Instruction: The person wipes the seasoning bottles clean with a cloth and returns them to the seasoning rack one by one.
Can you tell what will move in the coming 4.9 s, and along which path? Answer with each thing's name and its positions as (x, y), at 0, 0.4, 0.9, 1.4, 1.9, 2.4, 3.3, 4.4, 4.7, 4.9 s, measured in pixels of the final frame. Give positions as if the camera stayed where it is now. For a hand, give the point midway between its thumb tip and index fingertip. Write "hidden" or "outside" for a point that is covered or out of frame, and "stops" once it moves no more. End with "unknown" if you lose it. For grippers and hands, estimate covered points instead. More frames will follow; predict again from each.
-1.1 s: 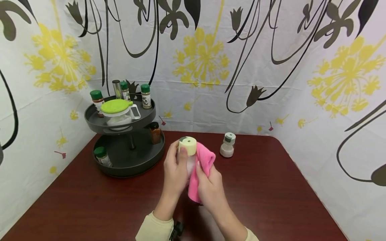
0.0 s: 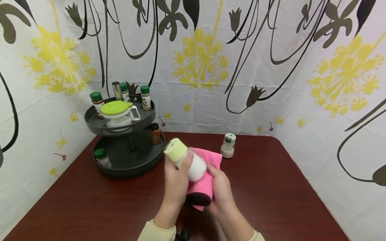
seasoning bottle with pale yellow cap: (185, 159) (185, 157) (182, 160) (182, 161) (184, 161) (175, 159) (185, 162) (182, 162) stops
left hand: (192, 149) (196, 151) (192, 154) (191, 155) (193, 155) (185, 153) (192, 155) (190, 156) stops
right hand: (205, 158) (220, 157) (214, 161) (210, 160) (206, 161) (208, 161) (206, 158) (206, 160) (218, 156) (211, 160)

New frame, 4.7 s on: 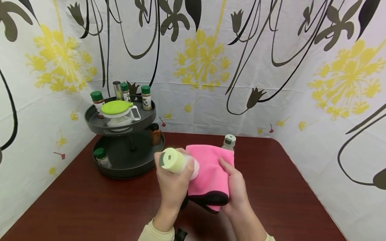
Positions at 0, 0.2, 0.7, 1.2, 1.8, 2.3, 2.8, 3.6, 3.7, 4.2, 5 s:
seasoning bottle with pale yellow cap: (179, 163) (182, 164) (183, 165) (176, 164) (149, 165) (155, 166) (144, 149) (154, 144) (155, 145) stops
pink cloth with black trim: (209, 176) (207, 180) (207, 181) (204, 184) (208, 180) (213, 180) (218, 179) (215, 180) (215, 180) (224, 181) (245, 179)
left hand: (188, 157) (190, 157) (190, 158) (184, 157) (157, 162) (163, 161) (152, 147) (158, 140) (159, 141) (180, 132) (232, 139)
right hand: (218, 157) (211, 161) (214, 160) (212, 165) (222, 162) (227, 162) (231, 162) (229, 163) (229, 162) (238, 164) (264, 166)

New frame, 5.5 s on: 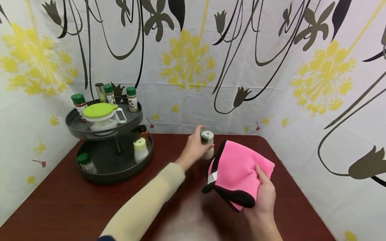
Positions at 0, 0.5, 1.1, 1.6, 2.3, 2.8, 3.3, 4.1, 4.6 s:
pink cloth with black trim: (237, 173) (226, 176) (197, 190) (216, 169) (196, 165) (195, 153) (192, 149) (189, 149) (190, 146)
seasoning bottle with pale gray-green cap: (207, 144) (177, 158) (184, 169) (183, 169) (175, 167) (186, 177) (186, 169) (174, 164) (175, 163)
left hand: (213, 135) (180, 148) (185, 160) (190, 166) (184, 164) (195, 172) (192, 165) (181, 158) (183, 159)
right hand: (257, 161) (244, 162) (208, 170) (220, 165) (194, 168) (194, 159) (189, 151) stops

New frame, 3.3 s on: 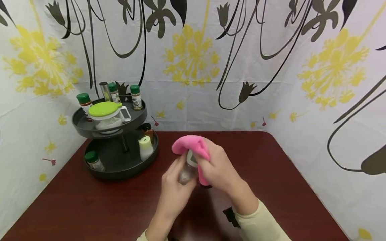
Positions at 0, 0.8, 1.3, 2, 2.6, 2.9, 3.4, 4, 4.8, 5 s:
pink cloth with black trim: (195, 147) (193, 146) (194, 143) (190, 150) (190, 157) (195, 159) (201, 160) (206, 161) (204, 163) (209, 152)
seasoning bottle with pale gray-green cap: (189, 167) (179, 161) (181, 160) (179, 162) (173, 158) (176, 158) (182, 162) (189, 165) (186, 165) (191, 167)
left hand: (196, 162) (185, 156) (187, 156) (187, 157) (180, 154) (182, 155) (188, 157) (194, 163) (194, 164) (197, 165)
right hand: (193, 148) (188, 149) (190, 148) (190, 148) (189, 158) (192, 163) (200, 157) (206, 154) (205, 158) (210, 155)

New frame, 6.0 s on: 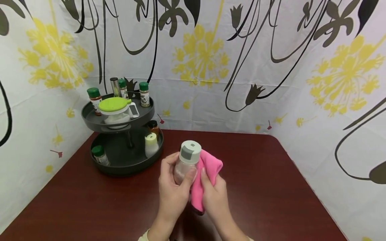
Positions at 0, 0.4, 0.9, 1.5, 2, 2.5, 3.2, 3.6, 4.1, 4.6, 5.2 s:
pink cloth with black trim: (204, 173) (211, 157) (214, 153) (208, 154) (203, 168) (203, 168) (206, 167) (212, 152) (212, 160) (209, 166) (210, 168)
seasoning bottle with pale gray-green cap: (187, 161) (191, 164) (194, 167) (188, 162) (187, 161) (187, 159) (188, 162) (193, 162) stops
right hand: (204, 167) (211, 161) (216, 153) (209, 155) (204, 162) (202, 163) (205, 161) (212, 151) (213, 156) (209, 164) (209, 166)

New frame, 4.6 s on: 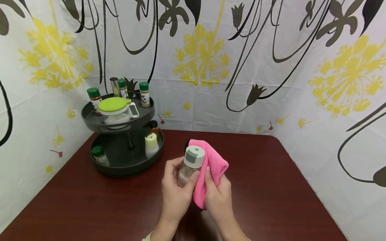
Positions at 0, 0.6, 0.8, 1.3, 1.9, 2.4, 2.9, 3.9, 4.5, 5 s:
pink cloth with black trim: (209, 167) (210, 169) (213, 164) (212, 166) (213, 165) (208, 173) (212, 166) (206, 177) (204, 175) (209, 154)
seasoning bottle with pale gray-green cap: (191, 166) (192, 164) (193, 164) (192, 165) (193, 167) (188, 164) (191, 169) (187, 173) (182, 173) (191, 175)
left hand: (197, 164) (197, 163) (199, 163) (197, 164) (198, 165) (192, 160) (199, 163) (192, 161) (187, 161) (196, 163)
right hand: (209, 165) (209, 167) (212, 163) (213, 163) (213, 162) (207, 169) (214, 163) (202, 178) (199, 175) (210, 155)

